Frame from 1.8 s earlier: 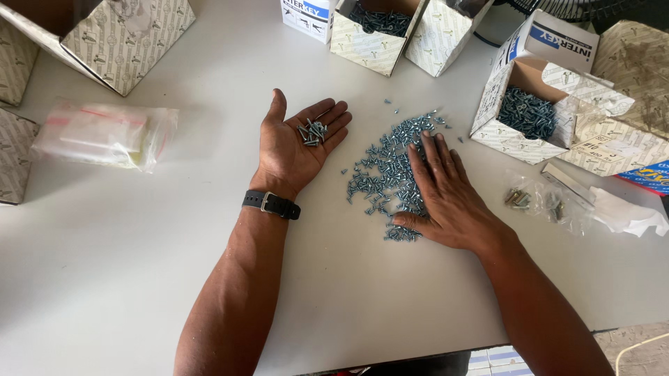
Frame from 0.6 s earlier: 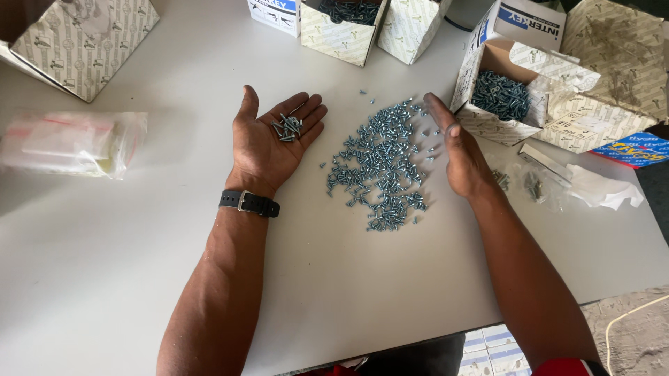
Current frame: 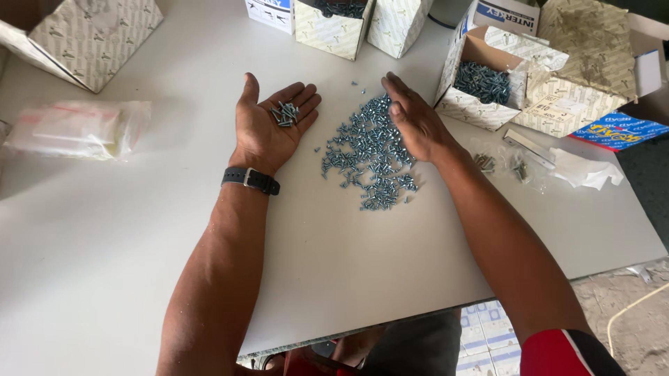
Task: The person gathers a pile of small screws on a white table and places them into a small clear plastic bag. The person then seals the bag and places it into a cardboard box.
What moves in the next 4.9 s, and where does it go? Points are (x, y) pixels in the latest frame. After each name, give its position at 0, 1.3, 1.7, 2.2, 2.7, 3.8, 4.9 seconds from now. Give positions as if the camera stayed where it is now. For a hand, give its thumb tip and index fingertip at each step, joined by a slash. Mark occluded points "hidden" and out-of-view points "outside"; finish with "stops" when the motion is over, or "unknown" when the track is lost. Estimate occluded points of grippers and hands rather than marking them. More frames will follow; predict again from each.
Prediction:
pile of small blue screws: (372, 153) (363, 168) (378, 155) (373, 164) (355, 149) (364, 153) (364, 153)
handful of longer silver screws: (284, 114) (286, 113) (286, 112) (288, 115) (309, 135) (276, 171) (377, 127)
left hand: (243, 77)/(302, 86) (242, 78)/(300, 84) (240, 76)/(299, 83) (245, 78)/(302, 87) (273, 97)/(323, 107) (234, 134)/(296, 132) (220, 124)/(270, 112)
right hand: (394, 103)/(384, 79) (356, 165)/(332, 133) (312, 242)/(300, 162) (366, 226)/(401, 148) (331, 190)/(369, 121) (271, 188)/(264, 150) (389, 132)/(373, 111)

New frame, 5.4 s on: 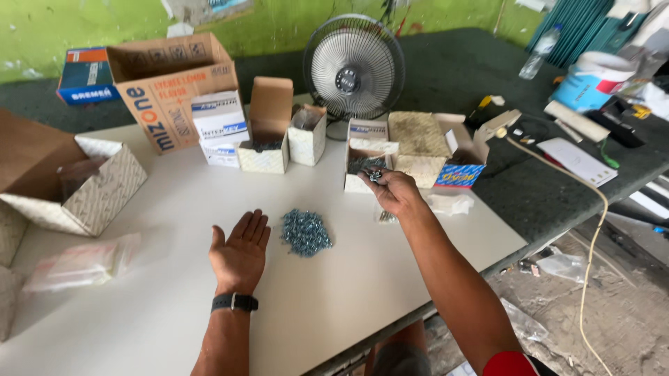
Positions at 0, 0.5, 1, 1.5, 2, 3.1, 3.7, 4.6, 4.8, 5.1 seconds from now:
pile of small blue screws: (305, 232) (305, 232) (305, 232) (297, 222) (300, 225) (328, 216) (334, 205) stops
left hand: (214, 227)/(249, 213) (215, 226)/(252, 216) (201, 230)/(237, 219) (301, 243)/(293, 218) (304, 249)/(293, 226) (235, 233)/(228, 220) (226, 213)/(230, 209) (240, 221)/(243, 209) (254, 226)/(255, 213) (270, 236)/(273, 228)
right hand: (379, 181)/(374, 168) (383, 166)/(385, 158) (349, 201)/(360, 183) (295, 260)/(290, 228) (305, 261)/(306, 214) (301, 246)/(305, 206) (253, 287)/(256, 232) (286, 228)/(274, 224) (284, 229)/(272, 225) (285, 226)/(277, 228)

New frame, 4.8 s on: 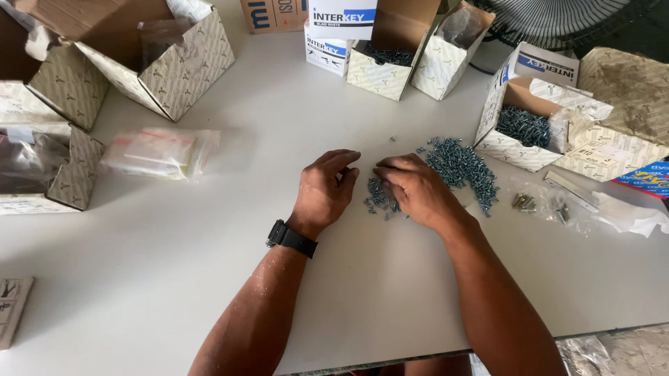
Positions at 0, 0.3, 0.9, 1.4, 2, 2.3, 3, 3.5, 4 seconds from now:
left hand: (353, 169)/(358, 153) (368, 188)/(375, 178) (355, 189)/(371, 173) (356, 187)/(363, 184) (358, 199)/(375, 181) (363, 200)/(380, 186) (367, 200)/(370, 191) (366, 195)/(367, 192) (352, 188)/(358, 183)
right hand: (386, 181)/(372, 171) (389, 179)/(378, 178) (385, 193)/(381, 181) (379, 199)/(379, 188) (385, 194)/(380, 184) (382, 193)/(380, 187) (382, 194)/(378, 185) (382, 193)/(378, 187) (382, 194)/(378, 181)

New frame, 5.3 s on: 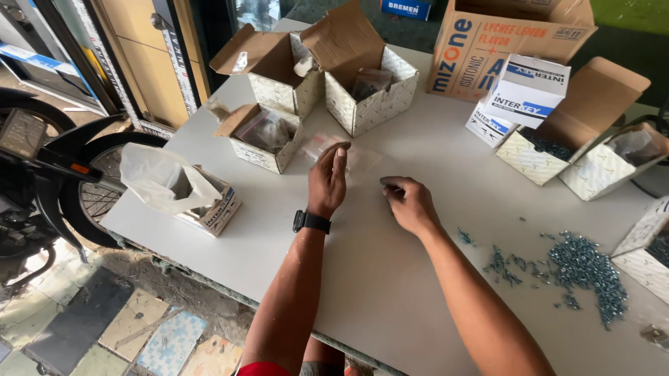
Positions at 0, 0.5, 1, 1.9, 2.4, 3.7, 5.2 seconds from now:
small clear zip bag: hidden hidden (361, 160) (404, 185) (436, 207) (426, 210) (435, 213)
left hand: (340, 148)/(350, 143) (333, 166)/(332, 146) (334, 168)/(333, 145) (361, 157)/(355, 137) (429, 206)/(428, 203) (426, 224)/(442, 185) (424, 225)/(443, 192)
right hand: (386, 190)/(383, 182) (364, 164)/(362, 164) (364, 163)/(359, 166) (411, 194)/(416, 186) (430, 214)/(443, 199) (429, 212)/(441, 219) (423, 212)/(436, 207)

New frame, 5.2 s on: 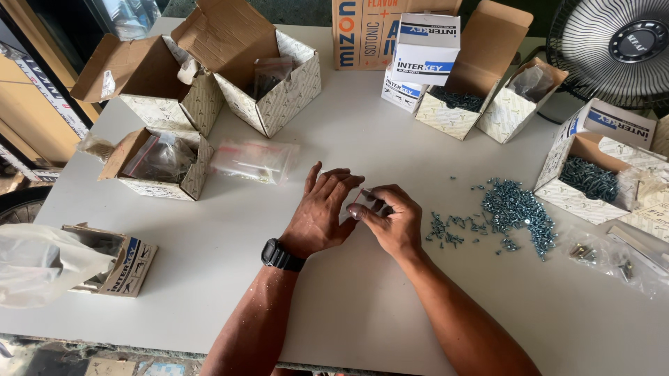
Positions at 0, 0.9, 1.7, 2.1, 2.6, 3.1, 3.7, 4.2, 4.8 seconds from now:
small clear zip bag: (362, 203) (358, 210) (355, 204) (377, 183) (382, 188) (392, 196) (405, 203) (402, 203) (390, 187)
left hand: (354, 217)/(362, 180) (357, 213)/(359, 197) (363, 219)/(361, 186) (387, 197)/(378, 165) (387, 202)/(386, 171) (395, 212)/(398, 181) (412, 225)/(410, 191) (413, 224)/(409, 191) (408, 206)/(397, 174)
right hand: (350, 204)/(362, 195) (346, 206)/(361, 202) (452, 224)/(442, 204) (412, 226)/(395, 220) (410, 220)/(409, 221) (422, 205)/(420, 203) (420, 199)/(420, 191) (418, 197)/(417, 189) (449, 200)/(447, 189)

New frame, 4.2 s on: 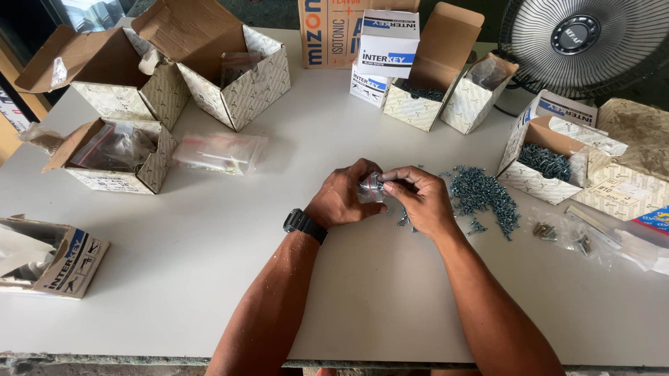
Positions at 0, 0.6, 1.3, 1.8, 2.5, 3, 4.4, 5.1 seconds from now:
small clear zip bag: (371, 188) (358, 172) (367, 181) (370, 186) (373, 190) (376, 191) (369, 183) (375, 191)
left hand: (383, 209)/(377, 176) (377, 191)/(365, 160) (380, 201)/(373, 167) (381, 205)/(377, 174) (382, 210)/(381, 179) (386, 213)/(384, 181) (383, 201)/(377, 170) (383, 213)/(382, 180)
right hand: (387, 184)/(386, 176) (417, 184)/(414, 173) (407, 213)/(401, 208) (401, 212)/(402, 207) (409, 193)/(412, 181) (395, 189)/(397, 178) (390, 214)/(393, 208) (393, 187)/(393, 178)

